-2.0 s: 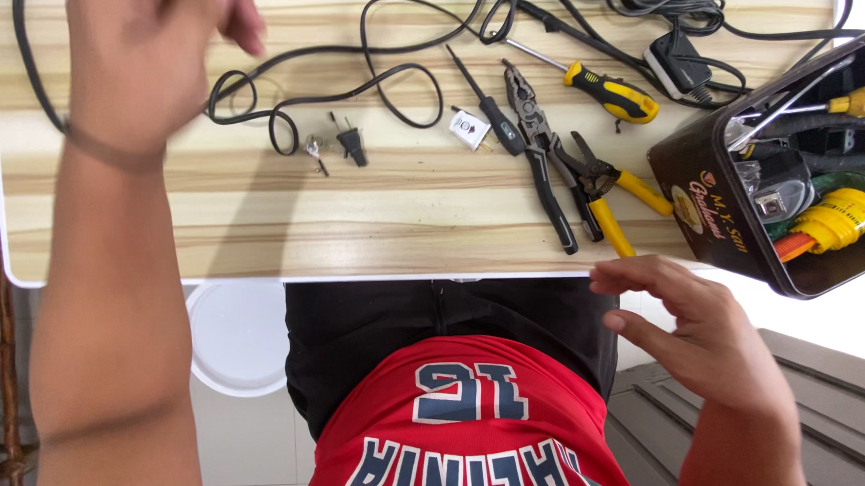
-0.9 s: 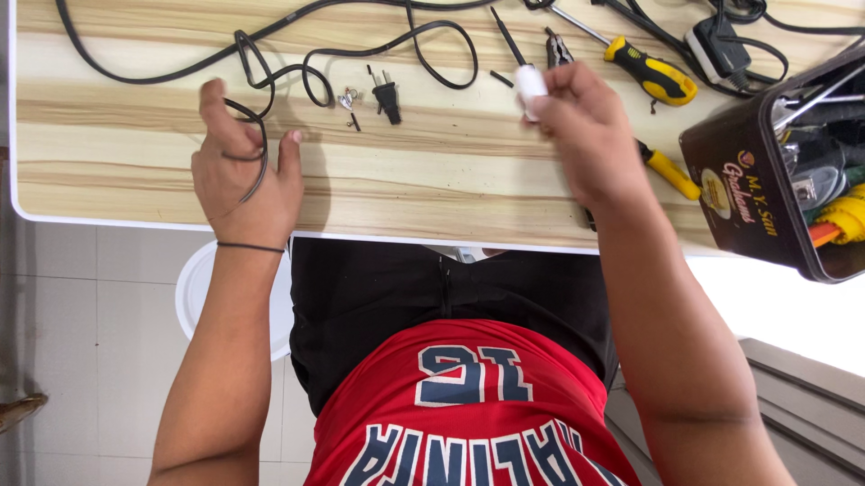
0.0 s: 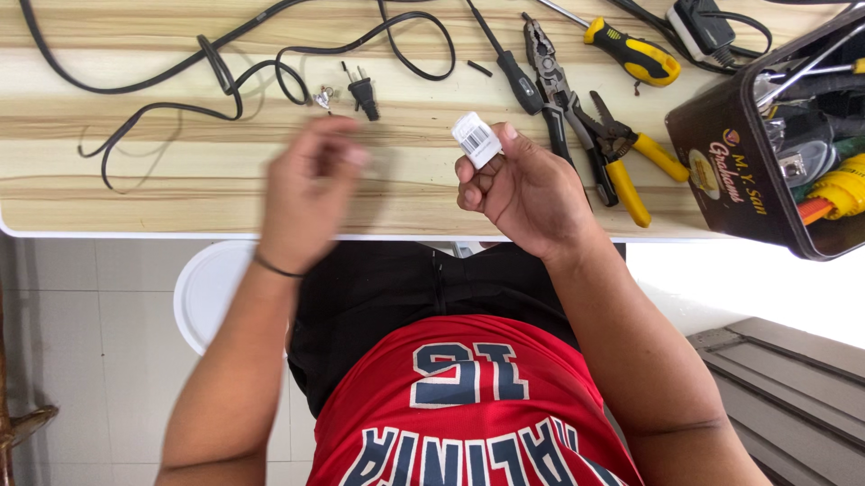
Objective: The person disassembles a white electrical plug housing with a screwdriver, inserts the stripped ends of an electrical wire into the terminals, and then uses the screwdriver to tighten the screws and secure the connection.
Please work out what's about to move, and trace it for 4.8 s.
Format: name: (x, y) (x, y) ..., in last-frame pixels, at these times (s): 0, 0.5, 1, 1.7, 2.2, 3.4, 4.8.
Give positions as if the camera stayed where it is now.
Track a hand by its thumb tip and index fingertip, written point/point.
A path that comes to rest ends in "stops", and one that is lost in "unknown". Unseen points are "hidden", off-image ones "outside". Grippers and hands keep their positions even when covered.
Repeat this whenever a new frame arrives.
white plug body with brass prongs: (477, 142) (471, 169) (451, 192) (392, 149) (407, 133) (395, 129) (397, 158)
white plug cover with barcode label: (474, 139) (471, 169) (446, 193) (389, 153) (403, 139) (392, 135) (395, 165)
yellow and black screwdriver: (616, 43) (616, 43) (616, 43) (637, 41) (559, 173) (532, 210) (541, 201)
left hand: (363, 150)/(359, 125) (470, 176)/(468, 150) (441, 201)/(440, 187) (367, 138)/(409, 121) (389, 125)/(421, 100) (385, 132)/(399, 98) (430, 164)/(418, 145)
right hand: (515, 123)/(472, 141) (493, 151)/(476, 171) (494, 153)/(498, 154) (647, 75)/(668, 42) (582, 197)/(574, 150) (552, 216)/(524, 205) (557, 212)/(557, 196)

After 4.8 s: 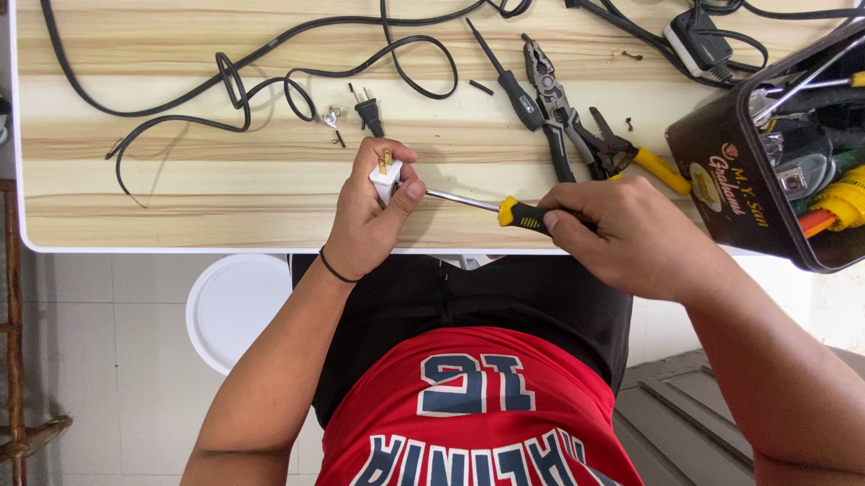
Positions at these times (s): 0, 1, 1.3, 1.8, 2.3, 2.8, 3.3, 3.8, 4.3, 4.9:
white plug body with brass prongs: (385, 177) (381, 166) (379, 164) (378, 161) (379, 157) (378, 155) (380, 155) (386, 164) (370, 167) (407, 168)
white plug cover with barcode label: (384, 184) (380, 172) (378, 171) (376, 168) (379, 165) (379, 163) (381, 163) (386, 171) (371, 171) (409, 173)
yellow and black screwdriver: (527, 216) (516, 201) (511, 200) (509, 194) (503, 188) (504, 177) (508, 174) (504, 189) (584, 105) (603, 80)
left hand: (423, 181)/(412, 162) (355, 148)/(393, 149) (354, 148)/(390, 148) (354, 146)/(387, 145) (357, 146)/(388, 144) (356, 144)/(387, 141) (356, 147)/(391, 142) (366, 155)/(394, 155) (331, 139)/(382, 145) (380, 154)/(407, 143)
right hand: (546, 225)/(547, 210) (534, 233)/(551, 184) (536, 224)/(549, 181) (536, 221)/(551, 172) (533, 207)/(540, 170) (537, 193)/(536, 158) (542, 190)/(545, 155) (525, 205)/(537, 171) (586, 128)/(610, 103) (617, 101)/(629, 74)

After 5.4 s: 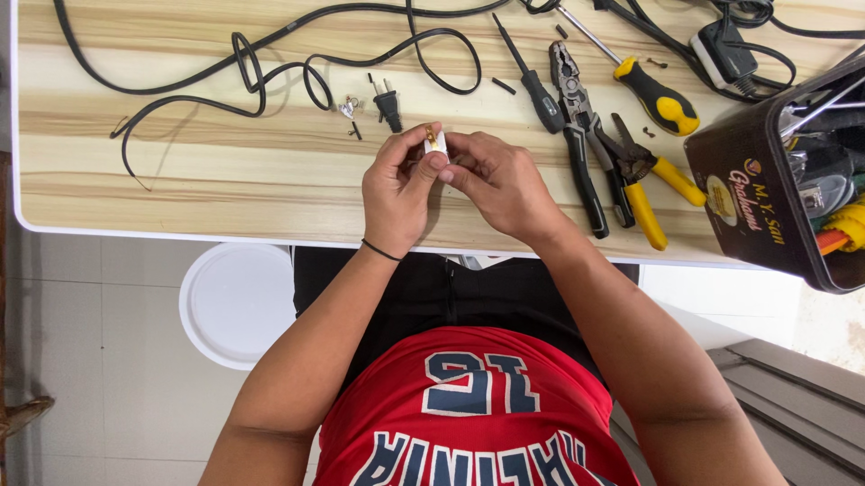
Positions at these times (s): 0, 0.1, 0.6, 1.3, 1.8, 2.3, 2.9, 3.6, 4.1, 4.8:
white plug body with brass prongs: (435, 143) (437, 139) (435, 137) (438, 137) (446, 145) (441, 150) (444, 151) (453, 151) stops
white plug cover with barcode label: (437, 146) (438, 141) (435, 140) (440, 140) (451, 145) (442, 149) (444, 150) (431, 152) (410, 147) (374, 166)
left hand: (445, 154)/(436, 126) (447, 150)/(436, 123) (444, 141)/(435, 120) (446, 144)/(437, 123) (450, 169)/(437, 127) (441, 170)/(428, 137) (452, 171)/(434, 140) (450, 177)/(436, 140) (434, 175)/(422, 134) (379, 190)/(364, 150)

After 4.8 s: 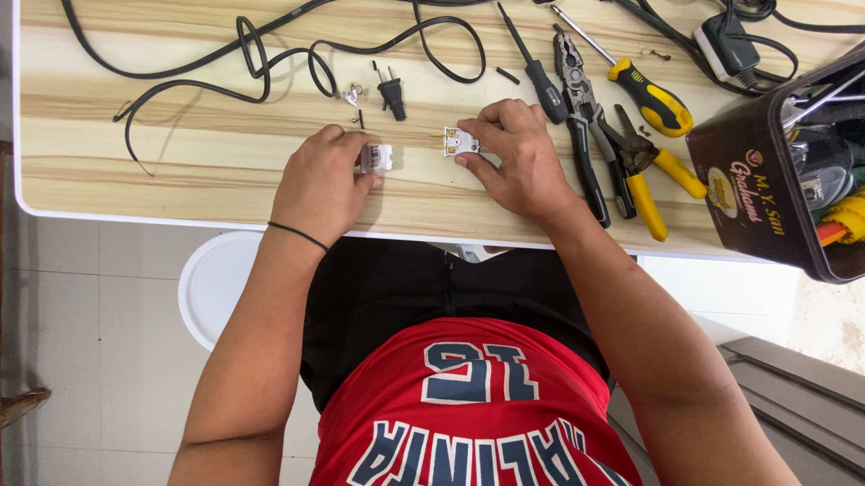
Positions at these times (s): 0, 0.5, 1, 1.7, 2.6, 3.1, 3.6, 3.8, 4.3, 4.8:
black electrical cord with stripped ends: (261, 62) (261, 62) (261, 62) (261, 62) (307, 8) (367, 47) (440, 55) (463, 73) (440, 67) (439, 72)
left hand: (382, 183)/(367, 143) (378, 186)/(366, 142) (379, 188)/(359, 140) (137, 134)/(109, 111) (429, 17)/(450, 5) unknown
right hand: (459, 161)/(461, 125) (467, 143)/(471, 114) (459, 157)/(463, 122) (467, 151)/(472, 115) (517, 75)/(530, 18) (526, 46)/(531, 45) (572, 45)/(566, 51) (583, 69)/(556, 46) (528, 112)/(507, 101) (508, 136)/(495, 127)

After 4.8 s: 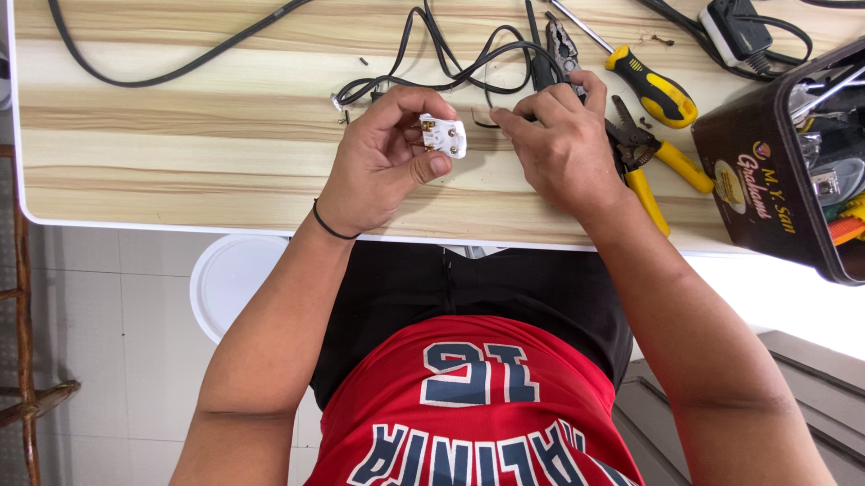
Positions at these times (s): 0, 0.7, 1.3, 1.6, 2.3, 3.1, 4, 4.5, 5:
white plug body with brass prongs: (442, 136) (427, 135) (451, 169) (454, 173) (412, 178) (411, 180) (423, 136) (434, 140) (437, 137)
left hand: (452, 164)/(451, 116) (452, 149)/(444, 117) (468, 172)/(464, 145) (477, 182)/(478, 140) (410, 173)/(431, 159) (411, 180)/(423, 159) (437, 148)/(448, 119) (450, 151)/(459, 113) (454, 149)/(458, 107)
right hand: (511, 128)/(498, 119) (534, 130)/(515, 90) (491, 171)/(486, 133) (487, 166)/(479, 151) (611, 125)/(604, 119) (496, 120)/(490, 104) (514, 140)/(502, 143) (508, 138)/(498, 140) (515, 137)/(503, 134)

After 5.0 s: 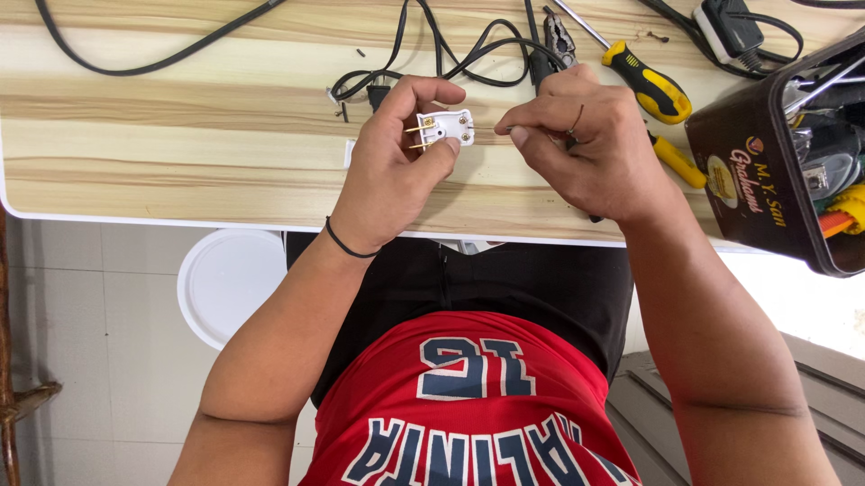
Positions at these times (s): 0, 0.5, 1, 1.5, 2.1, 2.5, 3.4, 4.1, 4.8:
white plug body with brass prongs: (445, 128) (445, 131) (449, 135) (451, 133) (452, 134) (456, 135) (457, 133) (456, 133) (461, 142)
left hand: (457, 143)/(462, 100) (456, 145)/(462, 106) (461, 147)/(467, 107) (460, 146)/(471, 111) (464, 147)/(475, 116) (468, 147)/(464, 113) (467, 140)/(458, 117) (466, 133)/(459, 116) (473, 139)/(463, 129)
right hand: (518, 131)/(506, 128) (521, 132)/(507, 129) (520, 128)/(510, 129) (522, 131)/(512, 138) (519, 129)/(509, 136) (508, 134)/(506, 128) (511, 140)/(516, 140) (502, 140)/(509, 143) (502, 148)/(504, 149)

